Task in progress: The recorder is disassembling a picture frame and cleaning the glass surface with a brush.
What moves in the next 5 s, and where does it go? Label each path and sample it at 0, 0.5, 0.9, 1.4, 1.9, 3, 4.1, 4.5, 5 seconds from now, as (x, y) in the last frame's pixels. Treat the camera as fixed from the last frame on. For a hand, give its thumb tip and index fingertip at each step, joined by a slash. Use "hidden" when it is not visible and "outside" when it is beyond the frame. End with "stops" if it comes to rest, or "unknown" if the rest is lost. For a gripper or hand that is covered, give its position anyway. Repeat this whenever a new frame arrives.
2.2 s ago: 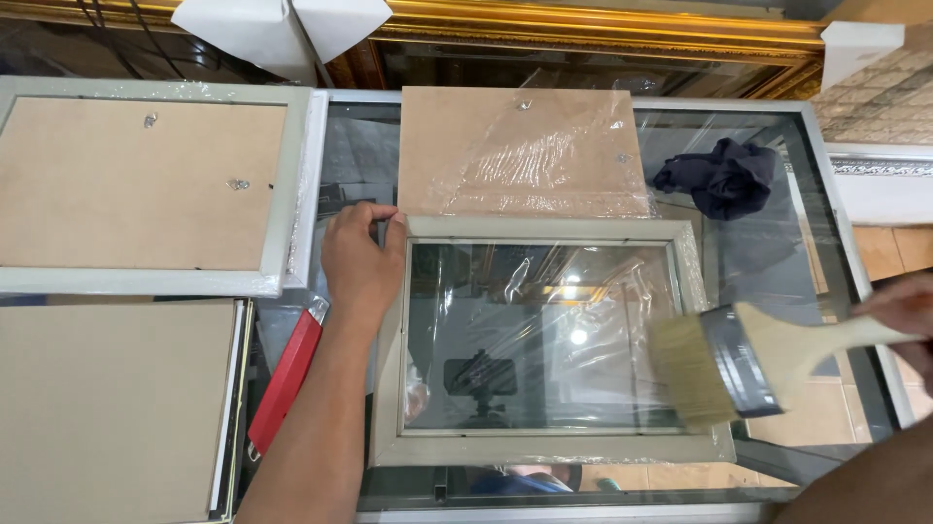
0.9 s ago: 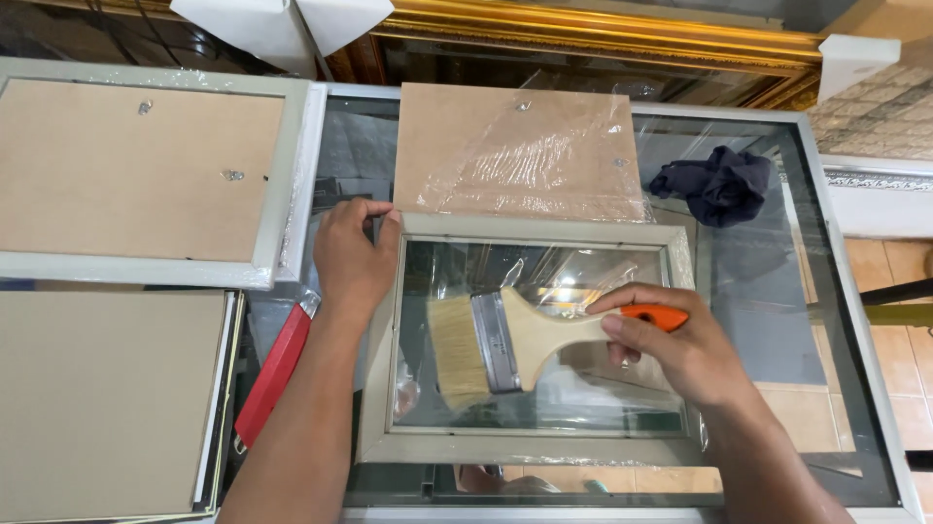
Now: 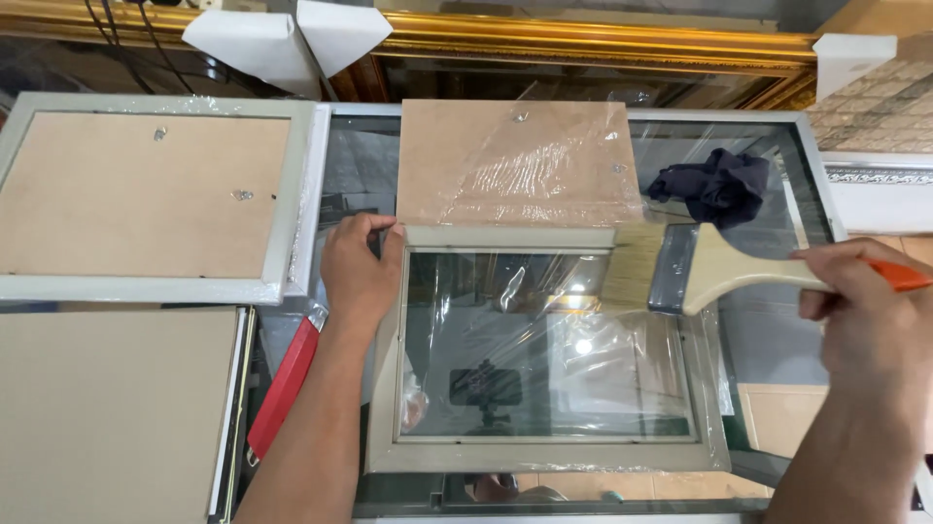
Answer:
wide paintbrush with orange-tipped wooden handle: (736, 269) (729, 301) (531, 333) (578, 295) (725, 293) (661, 290) (754, 292) (537, 320) (578, 322)
left hand: (394, 232)/(390, 228) (393, 233)/(388, 230) (398, 233)/(393, 228) (394, 231)/(389, 227) (395, 232)/(391, 227) (393, 235)/(388, 230) (394, 235)/(388, 231) (395, 234)/(390, 230) (448, 247)/(431, 210)
right hand: (829, 261)/(806, 258) (814, 280)/(792, 277) (598, 320)/(587, 310) (644, 296)/(626, 290) (800, 272)/(780, 273) (742, 278)/(725, 273) (842, 266)/(818, 268) (606, 316)/(588, 308) (643, 312)/(628, 303)

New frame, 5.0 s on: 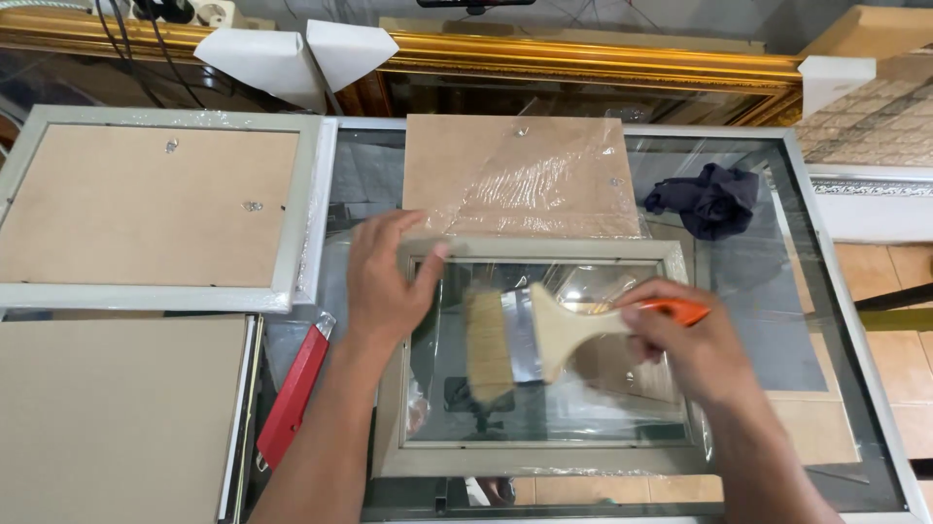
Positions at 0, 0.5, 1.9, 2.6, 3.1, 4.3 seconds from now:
wide paintbrush with orange-tipped wooden handle: (571, 327) (480, 320) (542, 420) (570, 423) (613, 445) (688, 297)
left hand: (445, 255)/(429, 219) (488, 342)/(466, 312) (512, 436)/(527, 420) (558, 445)/(558, 418) (602, 431)/(644, 425) (690, 323)/(686, 321)
right hand: (634, 318)/(620, 310) (661, 296)/(666, 248) (644, 272)/(644, 245) (641, 266)/(641, 240) (645, 266)/(642, 242) (731, 230)/(668, 226)

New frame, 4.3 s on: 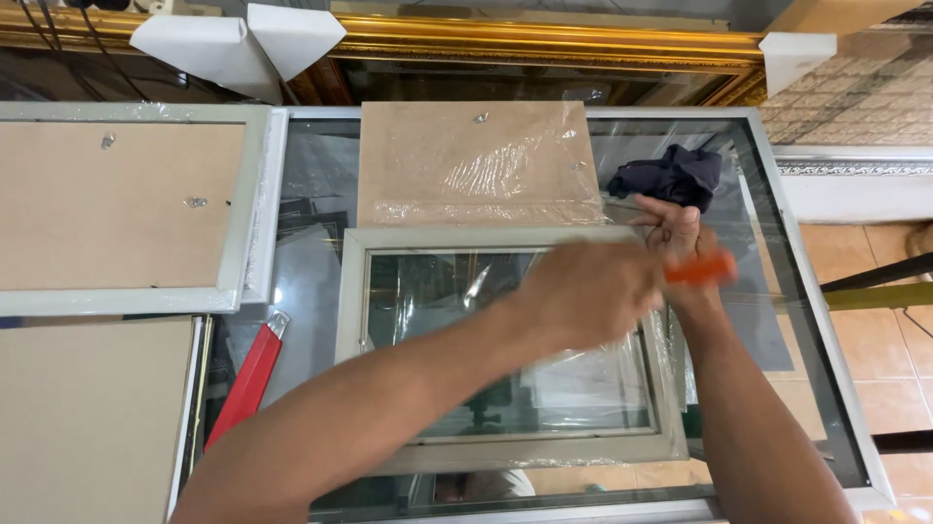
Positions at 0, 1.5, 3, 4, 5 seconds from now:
wide paintbrush with orange-tipped wooden handle: (652, 277) (529, 450) (380, 307) (560, 412) (650, 281)
left hand: (653, 302)/(651, 301) (517, 464)/(527, 449) (389, 331)/(406, 310) (550, 419)/(541, 417) (634, 310)/(626, 305)
right hand: (698, 208)/(639, 206) (616, 245)/(611, 225) (613, 247)/(610, 227) (615, 249)/(611, 229) (627, 231)/(613, 230)

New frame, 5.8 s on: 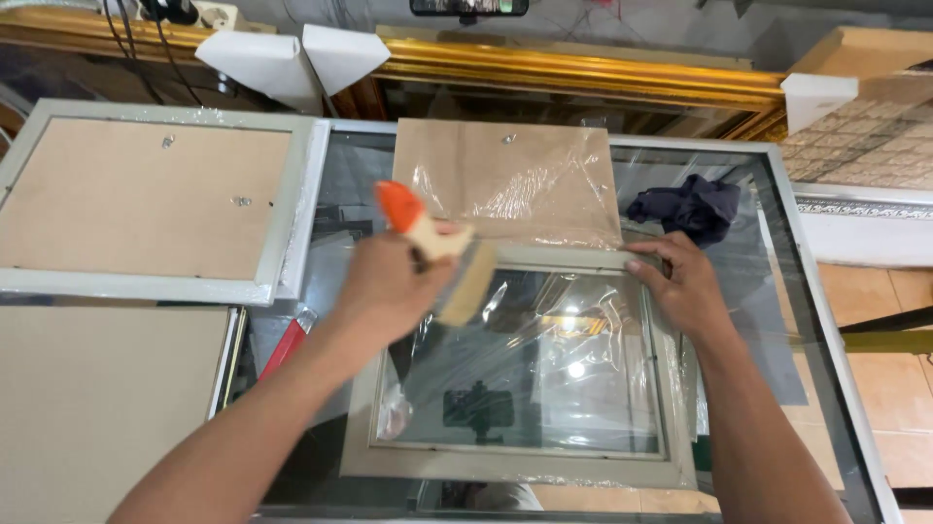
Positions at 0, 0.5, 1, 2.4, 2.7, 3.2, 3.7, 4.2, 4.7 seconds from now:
wide paintbrush with orange-tipped wooden handle: (437, 247) (597, 279) (344, 301) (475, 266) (525, 394) (603, 453) (611, 282) (654, 216) (636, 270)
left hand: (444, 272)/(452, 248) (608, 292)/(610, 257) (382, 319)/(385, 277) (468, 284)/(475, 285) (507, 418)/(499, 400) (572, 468)/(586, 458) (583, 293)/(600, 294) (631, 232)/(640, 226) (612, 296)/(615, 294)
right hand: (631, 265)/(626, 248) (676, 234)/(629, 239) (628, 267)/(628, 249) (620, 262)/(624, 244) (621, 263)/(622, 246) (623, 267)/(624, 250) (638, 250)/(623, 247) (713, 238)/(652, 228) (640, 251)/(628, 250)

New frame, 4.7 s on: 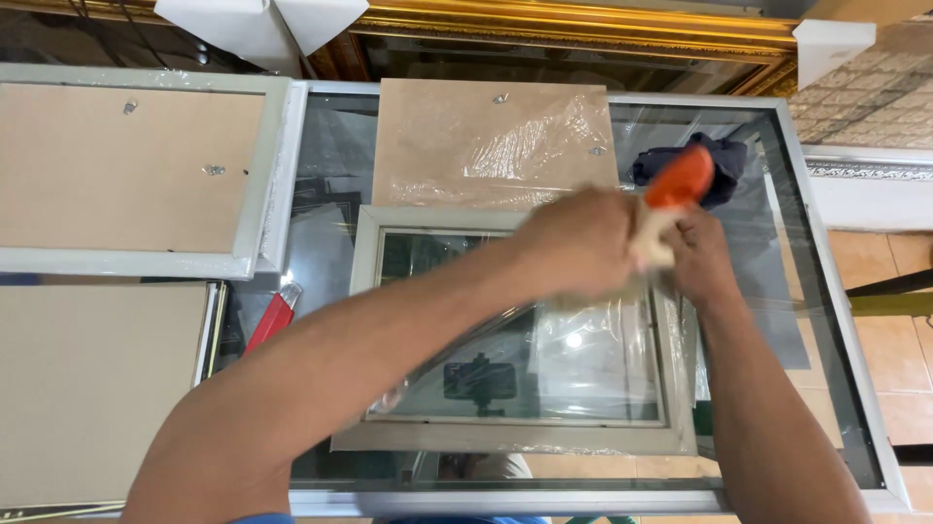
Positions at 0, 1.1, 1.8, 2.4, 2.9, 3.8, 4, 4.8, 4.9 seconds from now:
wide paintbrush with orange-tipped wooden handle: (649, 233) (561, 404) (492, 455) (399, 322) (564, 332) (543, 274) (608, 270) (615, 229) (615, 228)
left hand: (623, 260)/(626, 259) (528, 418)/(527, 418) (463, 454)/(486, 451) (403, 350)/(421, 325) (570, 353)/(584, 307) (558, 287)/(563, 253) (617, 281)/(625, 252) (620, 239)/(627, 206) (625, 232)/(630, 204)
right hand: (650, 215)/(638, 215) (634, 235)/(632, 214) (633, 234)/(634, 211) (637, 234)/(633, 215) (633, 233)/(634, 215) (673, 205)/(636, 212) (697, 199)/(639, 208) (717, 198)/(656, 185) (719, 200)/(660, 183)

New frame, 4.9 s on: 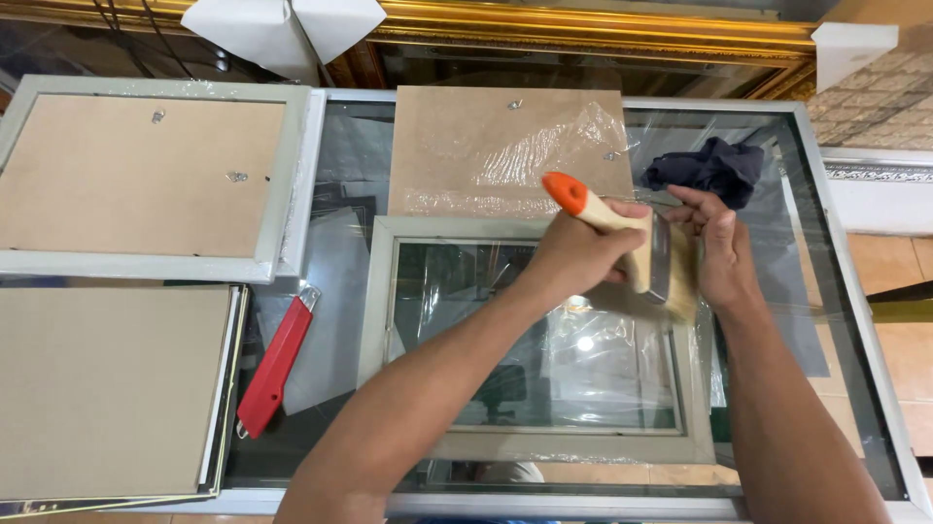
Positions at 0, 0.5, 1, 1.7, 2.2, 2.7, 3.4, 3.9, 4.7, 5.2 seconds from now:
wide paintbrush with orange-tipped wooden handle: (627, 236) (312, 223) (609, 271) (565, 287) (360, 298) (633, 343) (378, 339) (441, 272) (513, 160) (573, 337)
left hand: (637, 239)/(641, 212) (340, 237)/(349, 202) (612, 284)/(623, 248) (572, 305)/(583, 264) (378, 317)/(391, 282) (629, 362)/(649, 328) (384, 390)/(416, 324) (447, 281)/(437, 284) (521, 180)/(521, 177) (576, 352)/(551, 340)
right hand: (731, 208)/(671, 190) (707, 207)/(662, 201) (719, 203)/(668, 199) (705, 207)/(664, 208) (704, 210)/(667, 209) (702, 208)/(665, 207) (691, 208)/(660, 208) stops

